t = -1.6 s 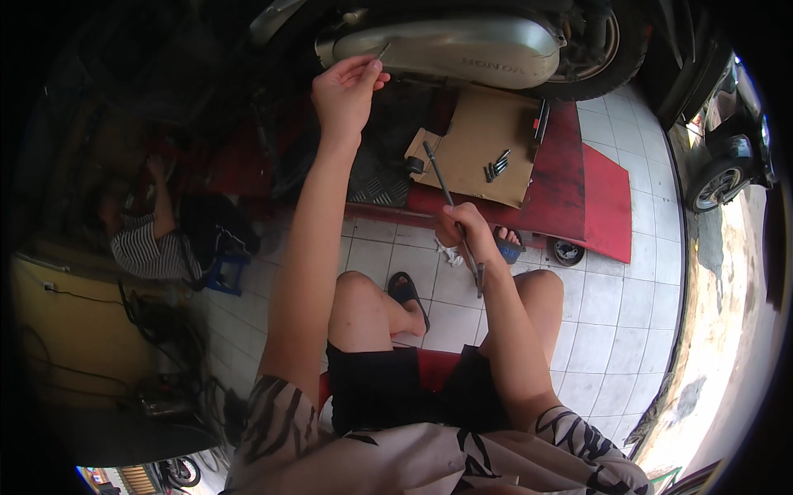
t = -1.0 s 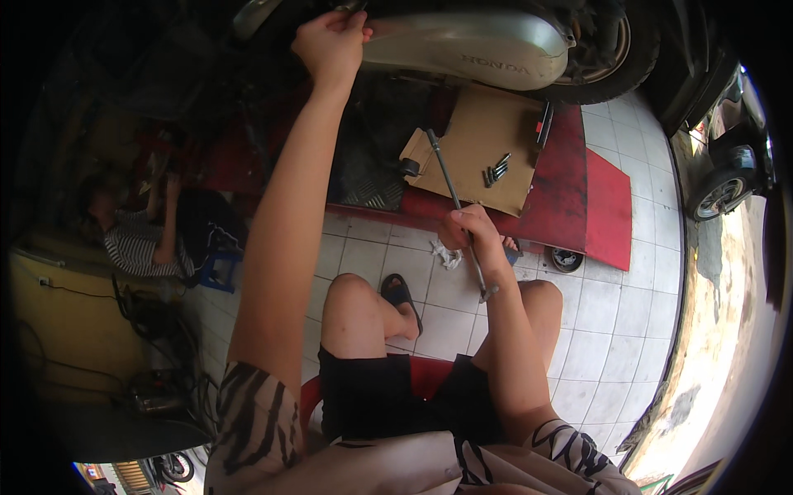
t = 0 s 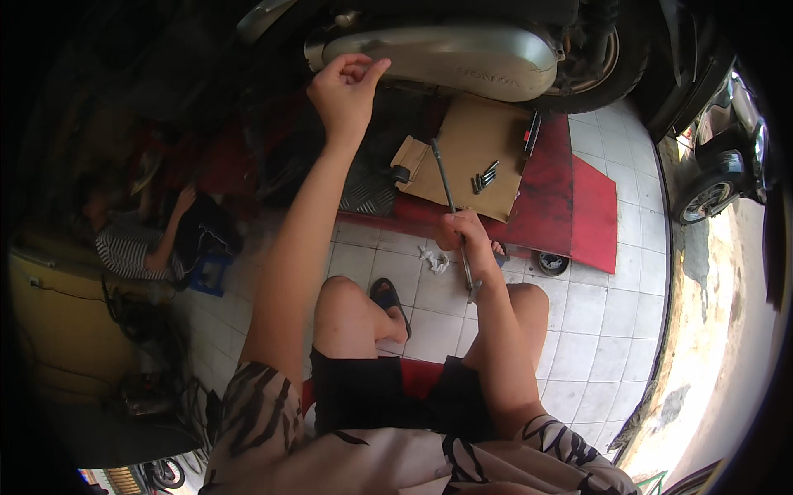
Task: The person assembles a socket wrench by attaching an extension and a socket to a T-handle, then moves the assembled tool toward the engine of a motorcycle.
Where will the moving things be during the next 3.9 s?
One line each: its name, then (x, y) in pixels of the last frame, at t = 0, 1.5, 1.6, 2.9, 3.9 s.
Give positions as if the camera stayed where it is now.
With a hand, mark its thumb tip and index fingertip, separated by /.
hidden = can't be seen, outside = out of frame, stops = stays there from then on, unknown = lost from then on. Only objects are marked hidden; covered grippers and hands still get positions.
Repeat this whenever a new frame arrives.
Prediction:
metal T-handle socket wrench: (452, 209) (390, 119) (392, 107) (389, 112) (353, 110)
left hand: (388, 69)/(376, 71) (354, 150)/(378, 158) (354, 126)/(374, 144) (364, 103)/(391, 102) (356, 216)/(355, 133)
right hand: (447, 215)/(464, 242) (371, 72)/(395, 123) (377, 59)/(398, 109) (344, 102)/(357, 125) (387, 247)/(390, 217)

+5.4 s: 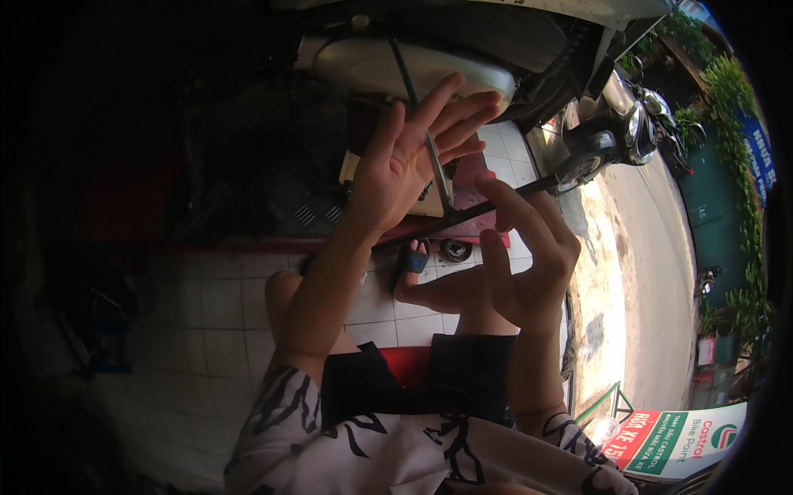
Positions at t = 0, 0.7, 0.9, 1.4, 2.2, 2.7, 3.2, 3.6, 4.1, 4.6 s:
metal T-handle socket wrench: (426, 134) (434, 138) (432, 137) (433, 132) (421, 136) (437, 135) (403, 132) (410, 139) (402, 140) (410, 142)
right hand: (494, 231)/(482, 177) (443, 265)/(445, 220) (405, 282)/(400, 224) (464, 256)/(503, 166) (387, 307)/(403, 191) (456, 264)/(501, 184) (405, 297)/(419, 226) (391, 276)/(432, 165) (375, 299)/(377, 216) (420, 284)/(459, 201)

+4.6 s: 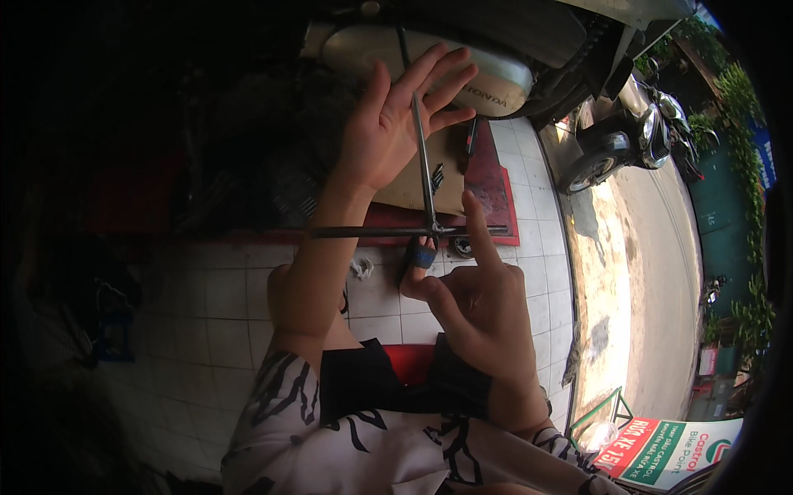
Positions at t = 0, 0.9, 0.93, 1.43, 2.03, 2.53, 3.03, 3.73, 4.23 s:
metal T-handle socket wrench: (420, 136) (431, 128) (435, 128) (414, 129) (417, 136) (438, 130) (453, 129) (443, 126) (425, 127)
left hand: (366, 59)/(450, 44) (382, 61)/(458, 50) (383, 61)/(459, 51) (384, 58)/(446, 54) (378, 56)/(449, 52) (381, 99)/(487, 104) (385, 86)/(491, 83) (368, 79)/(485, 66) unknown
right hand: (426, 286)/(470, 200) (428, 269)/(478, 185) (430, 268)/(480, 188) (427, 260)/(438, 223) (435, 249)/(438, 227) (456, 230)/(469, 197) (465, 215)/(476, 200) (400, 263)/(406, 226) (373, 271)/(372, 234)

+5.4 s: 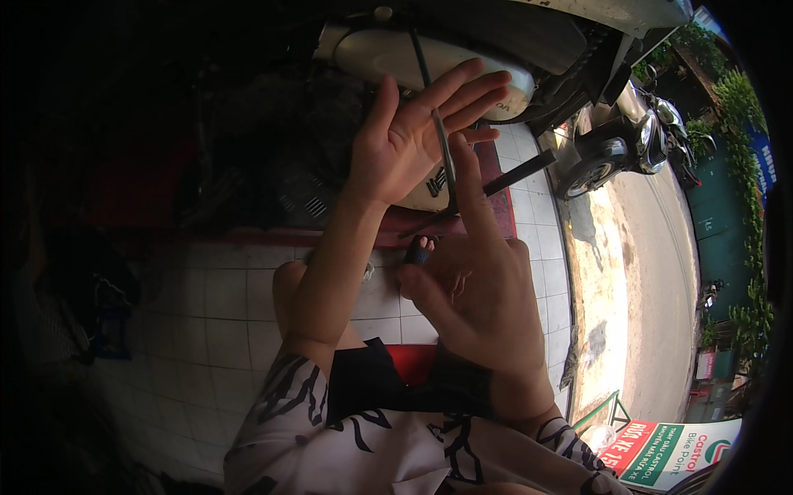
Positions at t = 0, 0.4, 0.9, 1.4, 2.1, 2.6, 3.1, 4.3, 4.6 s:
right hand: (408, 270)/(451, 162) (411, 297)/(429, 210) (430, 290)/(466, 209) (436, 281)/(471, 207) (410, 301)/(439, 211) (418, 290)/(463, 209) (399, 290)/(444, 186) (353, 280)/(346, 184) (370, 245)/(340, 178)

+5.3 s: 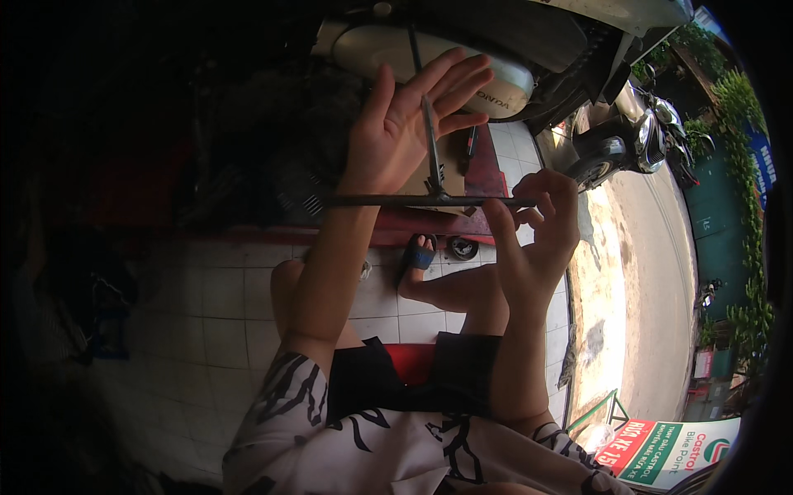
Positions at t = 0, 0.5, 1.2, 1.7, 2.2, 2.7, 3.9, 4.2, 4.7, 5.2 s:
metal T-handle socket wrench: (429, 119) (422, 117) (416, 115) (427, 196) (401, 205) (402, 166) (389, 155) (389, 157) (394, 155) (399, 155)
small metal bolt: hidden hidden hidden hidden hidden hidden (457, 101) (471, 125) hidden hidden
left hand: (372, 62)/(465, 50) (361, 62)/(457, 41) (352, 59)/(448, 31) (436, 149)/(468, 212) (424, 181)/(432, 223) (404, 153)/(419, 189) (402, 145)/(420, 174) (405, 144)/(423, 170) (407, 147)/(424, 172) (410, 148)/(427, 173)
right hand: (482, 204)/(512, 184) (427, 209)/(458, 214) (396, 203)/(391, 216) (415, 292)/(431, 290) (453, 253)/(451, 244) (441, 166)/(436, 163) (466, 113)/(467, 117) (480, 136)/(481, 132) (485, 51)/(487, 48) (480, 45)/(489, 46)

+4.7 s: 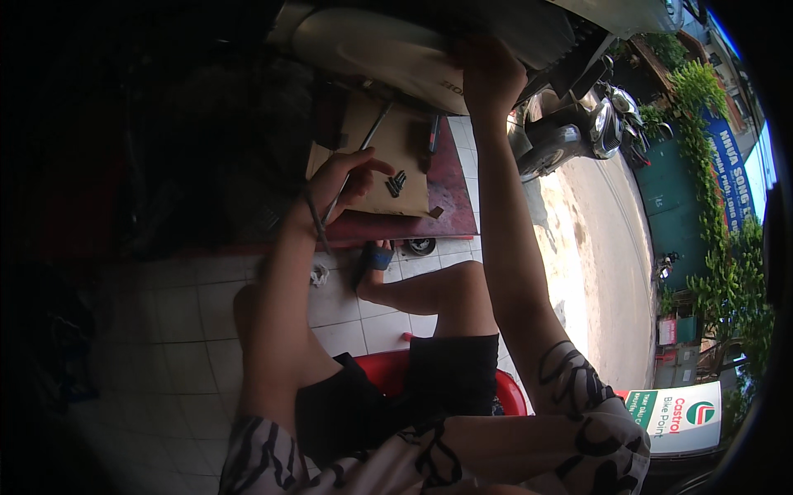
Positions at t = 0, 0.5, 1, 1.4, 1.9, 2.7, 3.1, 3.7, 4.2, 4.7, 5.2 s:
metal T-handle socket wrench: (357, 157) (362, 157) (371, 163) (426, 198) (477, 164) (486, 160) (515, 146) (515, 163) (503, 159) (505, 160) (499, 157)
left hand: (372, 148)/(390, 174) (375, 149)/(393, 176) (381, 153)/(397, 179) (447, 200)/(457, 228) (513, 171)/(528, 205) (518, 145)/(530, 134) (520, 142)/(521, 110) (501, 129)/(557, 118) (474, 113)/(548, 112) (456, 100)/(544, 110) (452, 94)/(543, 109)
right hand: (463, 43)/(465, 40) (456, 36)/(465, 38) (461, 40)/(465, 40) (409, 321)/(422, 276) (443, 297)/(451, 290) (476, 268)/(483, 251) (491, 246)/(516, 222) (530, 238)/(567, 212) (503, 280)/(523, 227) (422, 326)/(433, 245) (507, 288)/(525, 227)

